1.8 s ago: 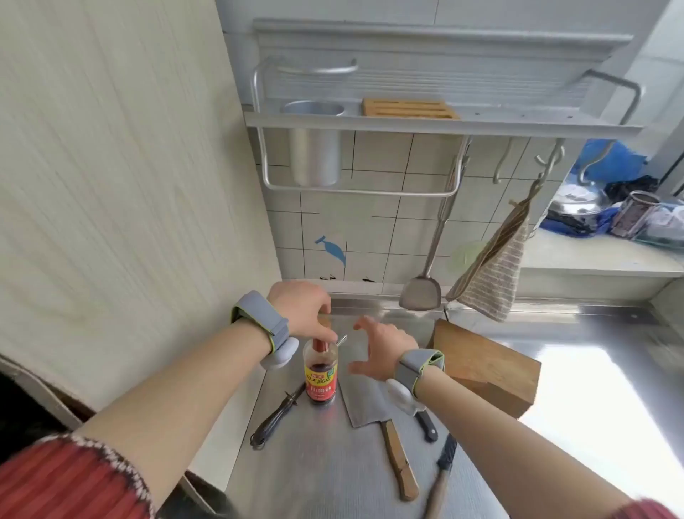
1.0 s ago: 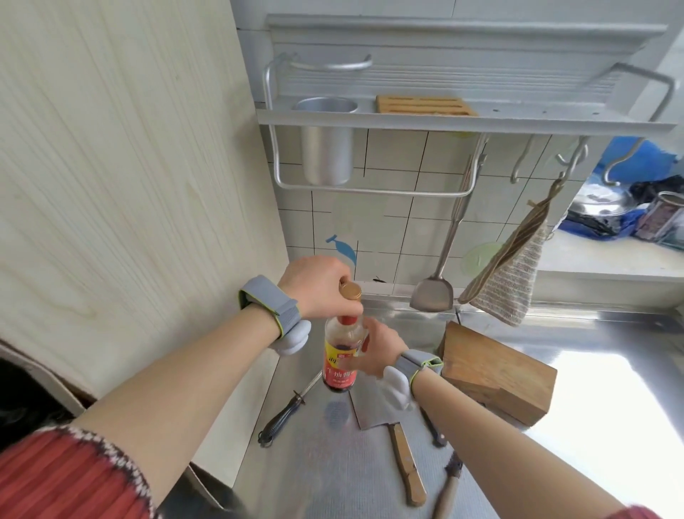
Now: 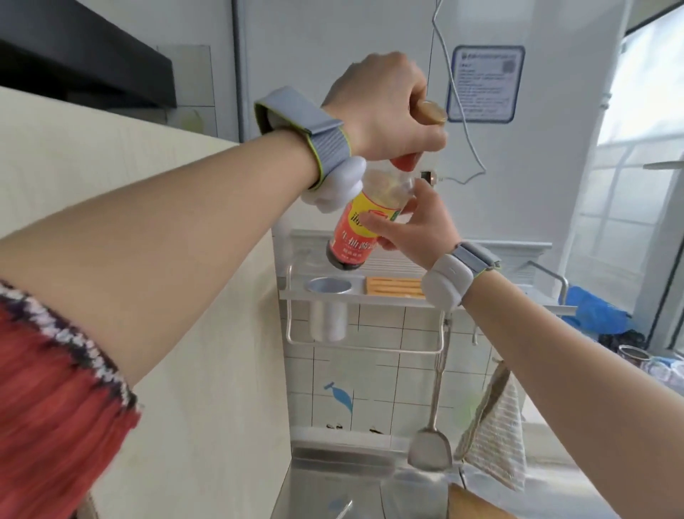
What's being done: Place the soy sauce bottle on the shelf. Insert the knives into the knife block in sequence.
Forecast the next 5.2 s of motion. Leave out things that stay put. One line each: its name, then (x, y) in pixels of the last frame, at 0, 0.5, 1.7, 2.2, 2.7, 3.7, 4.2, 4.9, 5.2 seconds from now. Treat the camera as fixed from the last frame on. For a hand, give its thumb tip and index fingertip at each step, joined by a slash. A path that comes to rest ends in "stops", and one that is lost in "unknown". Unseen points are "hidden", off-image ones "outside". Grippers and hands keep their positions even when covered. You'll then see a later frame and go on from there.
soy sauce bottle: (376, 203) (350, 213) (330, 277) stops
wooden knife block: (476, 506) (476, 506) (476, 506) (476, 506) (476, 506) outside outside outside outside
left hand: (440, 132)/(412, 125) (375, 161)/(354, 160) (337, 221)/(317, 225) (354, 229)/(338, 212) (474, 398)/(484, 395) outside outside/(537, 503) outside/(462, 453) outside/(456, 458)
right hand: (357, 217)/(386, 198) (338, 227)/(360, 212) (340, 252)/(342, 254) (385, 264)/(387, 267) (512, 394)/(518, 403) outside outside (508, 514)/(506, 515) outside

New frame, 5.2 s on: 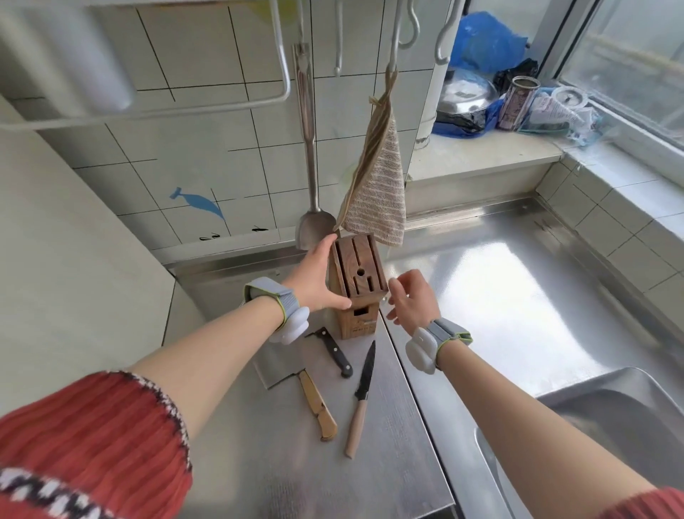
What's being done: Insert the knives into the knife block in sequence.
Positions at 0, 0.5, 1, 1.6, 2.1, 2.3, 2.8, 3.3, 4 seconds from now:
small knife with beige handle: (361, 398) (361, 398) (368, 397) (419, 294) (435, 194) (402, 232) (377, 243) (357, 270) (351, 306)
left hand: (353, 302)/(336, 232) (350, 303)/(333, 232) (350, 304)/(334, 233) (349, 304)/(334, 232) (349, 303)/(332, 233) (348, 304)/(333, 233) (349, 302)/(332, 234) (346, 304)/(330, 238) (317, 338)/(309, 286)
right hand: (391, 277)/(395, 287) (375, 409)/(350, 398) (379, 407)/(359, 401) (432, 305)/(429, 289) (432, 210)/(429, 192) (413, 221)/(423, 202) (376, 228)/(388, 213) (356, 278)/(355, 264) (373, 317)/(366, 236)

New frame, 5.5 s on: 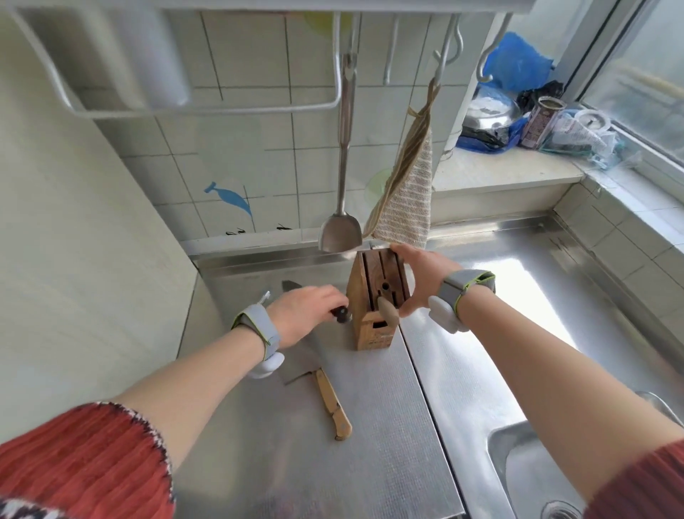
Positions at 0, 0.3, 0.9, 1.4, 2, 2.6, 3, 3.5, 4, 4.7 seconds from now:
kitchen knife with black handle: (311, 299) (313, 238) (362, 157) (391, 170) (398, 237) (389, 247) (382, 246) stops
cleaver with wooden handle: (314, 371) (314, 371) (314, 371) (314, 371) (314, 371) (314, 371) (314, 371) (316, 375) (313, 366) (304, 311)
left hand: (335, 311)/(344, 305) (306, 195)/(307, 184) (340, 82)/(346, 77) (372, 115)/(374, 103) (394, 229)/(393, 216) (377, 250)/(377, 226) (320, 339)/(327, 341) (322, 390)/(344, 390) (326, 380)/(342, 385) (314, 312)/(326, 313)

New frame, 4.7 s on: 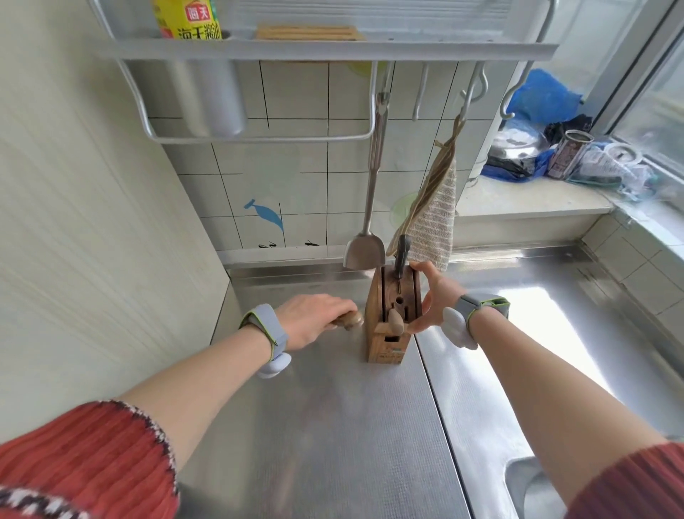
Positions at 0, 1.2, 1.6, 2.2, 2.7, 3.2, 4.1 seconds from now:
wooden knife block: (392, 314) (392, 316) (392, 315) (393, 315) (376, 311) (359, 305) (354, 300)
cleaver with wooden handle: (326, 318) (369, 197) (375, 197) (388, 233) (368, 244) (347, 257) (347, 257)
honing steel with black handle: (251, 360) (251, 360) (251, 360) (251, 360) (251, 360) (251, 360) (235, 370)
left hand: (334, 321)/(346, 322) (367, 158)/(367, 129) (373, 159)/(373, 129) (389, 210)/(394, 181) (370, 249)/(377, 224) (351, 268)/(353, 247) (218, 382)/(221, 370)
right hand: (408, 334)/(410, 268) (407, 332)/(410, 266) (407, 331)/(410, 266) (406, 331)/(410, 265) (389, 326)/(391, 265) (370, 321)/(375, 263) (362, 320)/(377, 260)

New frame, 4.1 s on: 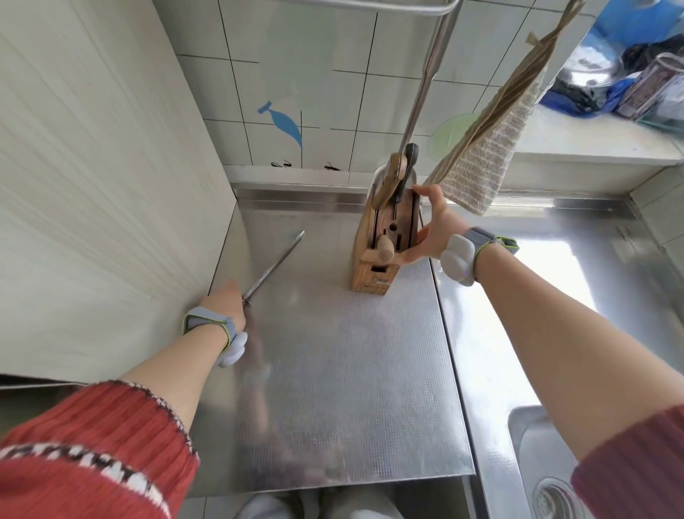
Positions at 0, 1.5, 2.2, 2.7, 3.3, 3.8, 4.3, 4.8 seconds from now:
honing steel with black handle: (246, 299) (359, 79) (476, 107) (494, 111) (492, 115) (467, 137) (426, 185) (409, 207)
left hand: (227, 309)/(230, 297) outside (468, 68)/(455, 17) (516, 89)/(490, 23) (527, 76)/(516, 23) (506, 103)/(497, 60) (468, 188)/(417, 161) (422, 223)/(395, 196)

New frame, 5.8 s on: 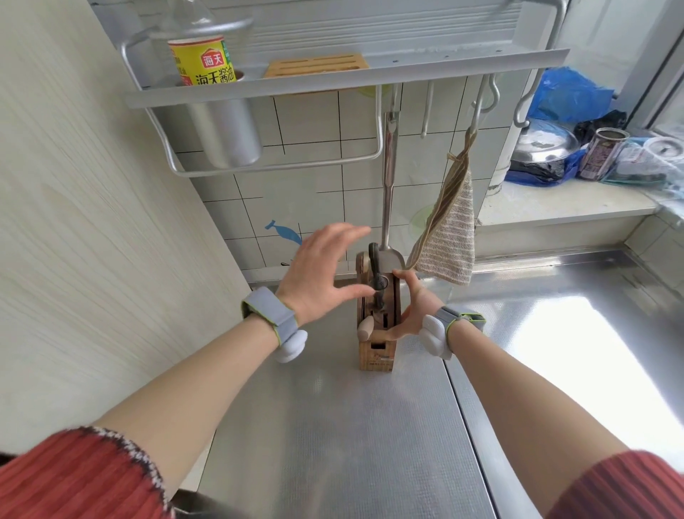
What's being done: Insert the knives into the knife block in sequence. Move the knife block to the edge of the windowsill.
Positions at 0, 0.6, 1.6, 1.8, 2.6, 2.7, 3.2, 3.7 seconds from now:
wooden knife block: (378, 322) (376, 321) (497, 333) (549, 330) (648, 292) (653, 287) (659, 267) (659, 264)
small knife with beige handle: (367, 327) (367, 327) (510, 333) (573, 329) outside outside outside outside
kitchen knife with black handle: (374, 260) (374, 260) (519, 260) (584, 255) outside outside outside outside
cleaver with wooden handle: (362, 271) (362, 271) (497, 275) (557, 272) (672, 233) (679, 228) outside outside
honing steel with black handle: (379, 294) (379, 294) (510, 295) (568, 292) (679, 253) outside outside outside
left hand: (374, 286)/(363, 227) (373, 338)/(371, 275) (505, 339)/(489, 286) (560, 335)/(549, 296) (658, 295)/(635, 266) (665, 291)/(635, 258) outside/(653, 223) outside/(653, 217)
right hand: (381, 340)/(392, 273) (377, 336)/(399, 268) (535, 319)/(509, 310) (593, 318)/(565, 316) outside/(674, 292) outside/(680, 284) outside/(679, 253) outside

